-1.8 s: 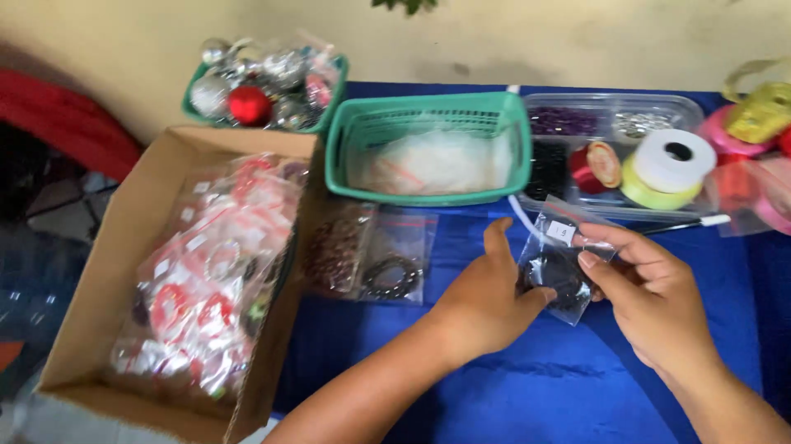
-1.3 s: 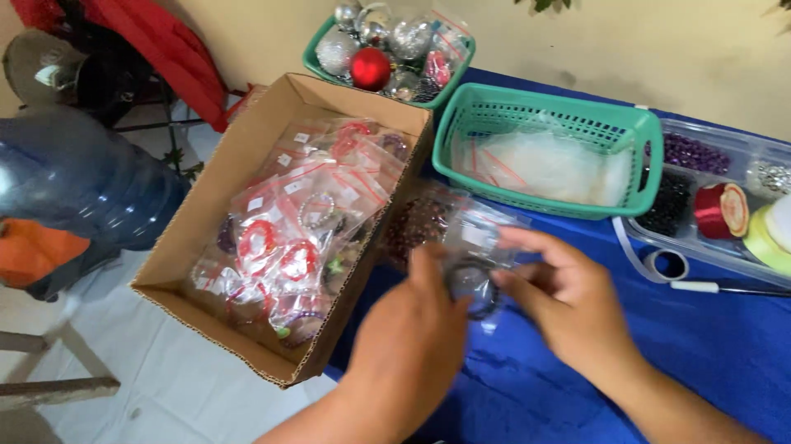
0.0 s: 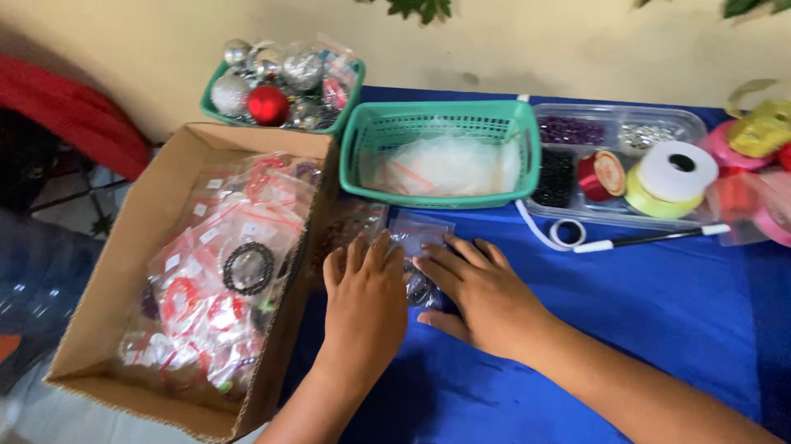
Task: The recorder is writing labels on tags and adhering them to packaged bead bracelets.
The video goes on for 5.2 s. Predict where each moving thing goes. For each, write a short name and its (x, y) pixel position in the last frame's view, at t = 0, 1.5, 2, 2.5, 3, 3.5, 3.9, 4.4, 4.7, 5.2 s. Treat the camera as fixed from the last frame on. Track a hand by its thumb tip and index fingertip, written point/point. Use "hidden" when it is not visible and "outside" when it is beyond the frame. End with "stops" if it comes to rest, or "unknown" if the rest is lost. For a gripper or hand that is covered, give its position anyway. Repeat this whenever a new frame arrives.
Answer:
bagged black bead bracelet: (419, 265) (646, 273) stops
black marker with white ends: (653, 238) (653, 238) (653, 238) (669, 249) (681, 244) (786, 263) (786, 263) (786, 263) (786, 263) (702, 243)
white marker cap: (593, 247) hidden hidden (606, 249) (641, 242) (639, 242) (638, 242) (635, 242) (635, 242) (639, 248)
small roll of white label stickers: (567, 233) (596, 225) (595, 227) (605, 225) stops
left hand: (399, 279)/(396, 248) (571, 251)/(568, 224) (571, 243)/(573, 229) (567, 247)/(576, 240) (570, 245)/(573, 239) (572, 252)/(588, 245) (575, 250)/(590, 239) (568, 256)/(578, 252) (565, 256)/(579, 253) (571, 296)/(582, 274)
right hand: (422, 319)/(422, 258) (599, 251)/(598, 234) (602, 249)/(604, 234) (616, 246)/(618, 223) (648, 252)/(658, 228) (593, 263)/(611, 243) (620, 251)/(625, 243) (593, 275)/(593, 264) (585, 297)/(586, 282) (650, 265)/(671, 241)

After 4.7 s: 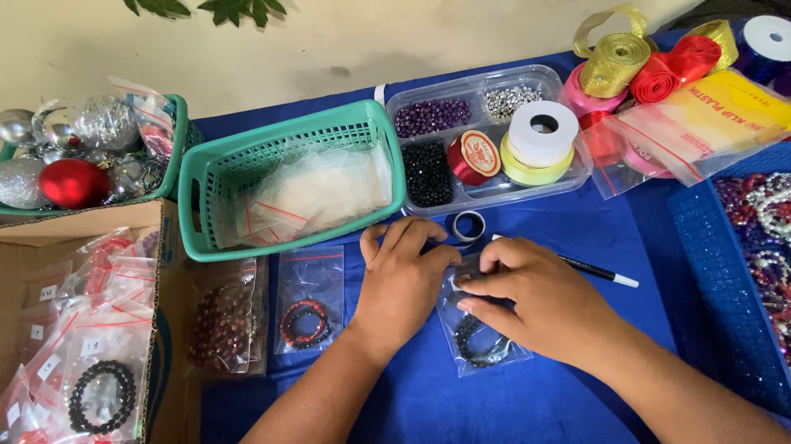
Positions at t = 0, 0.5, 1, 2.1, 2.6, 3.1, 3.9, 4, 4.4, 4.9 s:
bagged black bead bracelet: (480, 324) (480, 324) (508, 332) (497, 318) stops
black marker with white ends: (567, 261) (539, 250) (528, 270) (499, 243) (557, 223) (514, 252) (506, 261) stops
white marker cap: (498, 238) (507, 241) (466, 281) (440, 253) (447, 263) stops
left hand: (441, 269)/(452, 263) (453, 314)/(457, 288) (486, 298)/(465, 262) (457, 277)/(435, 248) (458, 287)/(437, 253) (451, 279)/(437, 251) stops
right hand: (466, 312)/(466, 293) (520, 258)/(533, 228) (490, 297)/(483, 276) (527, 238)/(523, 203) (500, 248)/(487, 246) (470, 281)/(474, 275) (465, 287)/(470, 281) (465, 288)/(469, 282) (463, 289)/(467, 283) (467, 283)/(474, 280)

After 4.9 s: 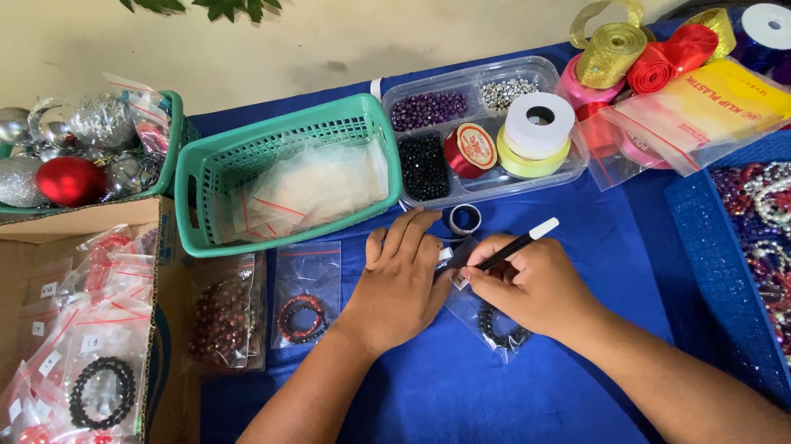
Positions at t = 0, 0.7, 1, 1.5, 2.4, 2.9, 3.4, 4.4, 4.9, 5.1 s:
bagged black bead bracelet: (493, 312) (493, 312) (493, 312) (493, 312) (493, 312) (483, 304) (449, 271) (255, 341) (13, 395) (33, 380)
black marker with white ends: (507, 252) (531, 233) (554, 231) (522, 253) (551, 204) (545, 218) (568, 225) stops
white marker cap: (445, 254) (441, 248) (450, 253) (470, 250) (505, 244) (504, 250) (505, 261) (507, 281) stops
left hand: (450, 276)/(435, 245) (442, 263)/(437, 244) (455, 271)/(448, 251) (452, 278)/(463, 252) (449, 284)/(420, 270) (444, 281)/(429, 275) (427, 252)/(411, 241) (197, 416)/(169, 359) outside outside
right hand: (466, 277)/(473, 274) (478, 259)/(483, 260) (489, 244)/(494, 241) (469, 270)/(466, 257) (538, 200)/(672, 135) (503, 218)/(516, 187) (473, 274)/(469, 253) (284, 364)/(279, 276) outside (134, 405)/(107, 366)

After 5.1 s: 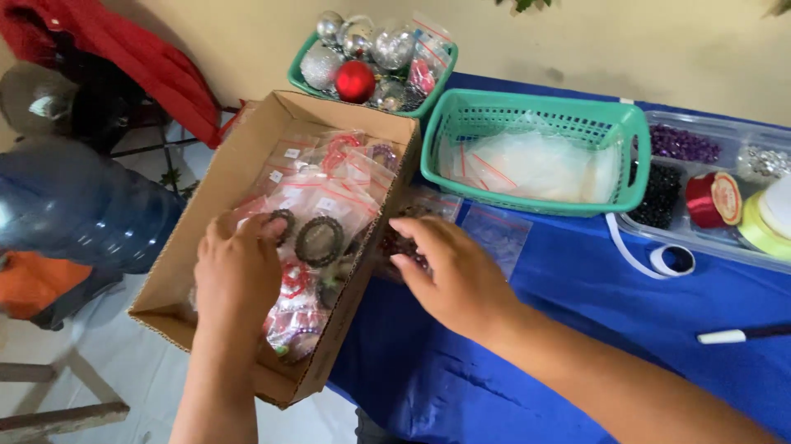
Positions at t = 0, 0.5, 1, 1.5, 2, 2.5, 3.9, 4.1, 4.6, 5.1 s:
bagged red and black bead bracelet: (494, 241) (495, 253) (605, 310) (641, 326) stops
small roll of white label stickers: (672, 260) (672, 260) (672, 260) (678, 244) (689, 255) (716, 257) (724, 246) stops
left hand: (268, 234)/(261, 219) (472, 275)/(467, 239) (599, 278)/(600, 248) (675, 276)/(684, 249) (665, 271)/(682, 254) (656, 259)/(664, 242) (671, 271)/(691, 262) (672, 274)/(696, 266) (667, 250)/(684, 233) (644, 270)/(623, 263)
right hand: (396, 260)/(395, 224) (485, 319)/(499, 255) (619, 383)/(620, 314) (709, 278)/(709, 251) (703, 281)/(717, 256) (717, 280)/(737, 261) (692, 285)/(717, 270) (698, 283)/(720, 274) (741, 272)/(746, 265) (674, 300)/(670, 288)

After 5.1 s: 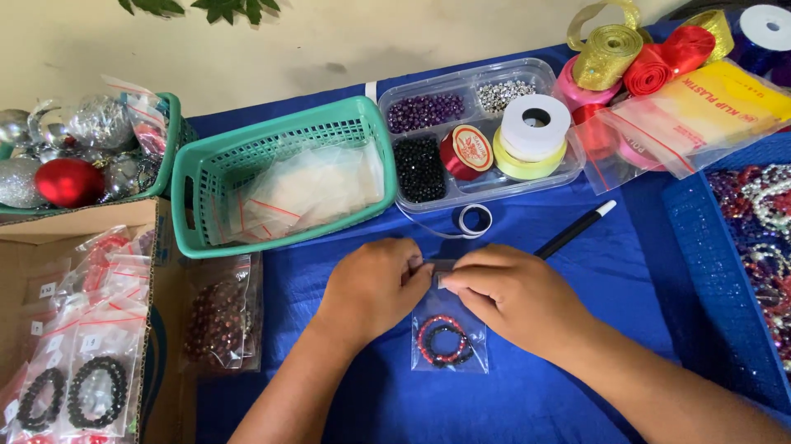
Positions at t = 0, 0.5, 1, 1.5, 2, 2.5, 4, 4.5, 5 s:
bagged red and black bead bracelet: (447, 321) (447, 321) (447, 321) (468, 313) stops
black marker with white ends: (562, 239) (562, 239) (562, 247) (549, 249) (503, 209) (531, 233) (499, 267) (498, 263) (536, 240)
white marker cap: (513, 280) (517, 279) (520, 278) (531, 297) (482, 268) (468, 262) (440, 277) (440, 276) (446, 254)
left hand: (428, 270)/(412, 269) (432, 271)/(411, 269) (453, 296)/(410, 279) (455, 266)/(417, 281) (487, 294)/(483, 275) (463, 276)/(464, 265) (450, 304)/(443, 263) (453, 306)/(444, 261) (444, 270)/(444, 253)
right hand: (455, 294)/(449, 283) (445, 334)/(446, 294) (525, 245)/(567, 235) (531, 255)/(550, 228) (494, 248)/(524, 177) (484, 256)/(476, 253) (460, 286)/(459, 280) (463, 281)/(464, 277) (486, 257)/(480, 255)

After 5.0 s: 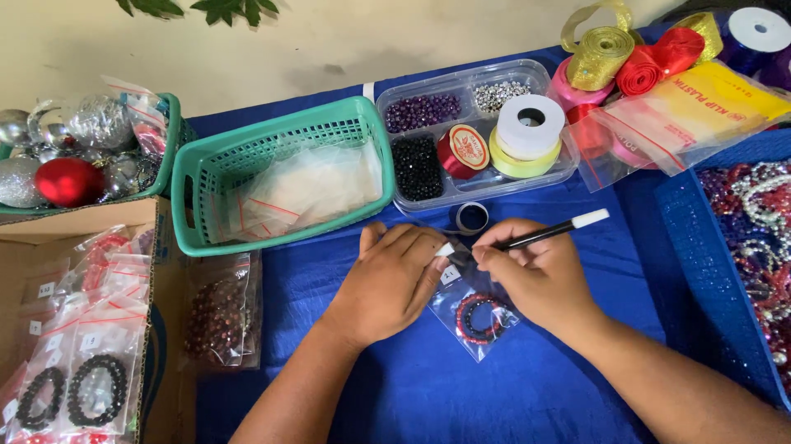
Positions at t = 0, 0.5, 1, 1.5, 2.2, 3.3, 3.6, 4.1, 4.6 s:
bagged red and black bead bracelet: (471, 305) (471, 305) (471, 305) (471, 305) (469, 305) (449, 265) (437, 268) (265, 370) outside
black marker with white ends: (534, 237) (540, 238) (510, 233) (512, 222) (490, 198) (492, 215) stops
white marker cap: (445, 250) (451, 251) (453, 256) (450, 240) (435, 211) (443, 216) stops
left hand: (443, 267)/(442, 249) (449, 266)/(445, 250) (458, 274)/(452, 249) (440, 254)/(434, 242) (444, 268)/(425, 260) (453, 263)/(438, 226) (445, 259)/(434, 235) (302, 321)/(271, 281) outside
right hand: (484, 253)/(478, 252) (483, 249)/(480, 242) (511, 219)/(505, 209) (528, 194)/(526, 213) (527, 198)/(546, 174) (479, 233)/(473, 236) (468, 240)/(489, 214) (369, 292)/(361, 273) (83, 359)/(54, 343)

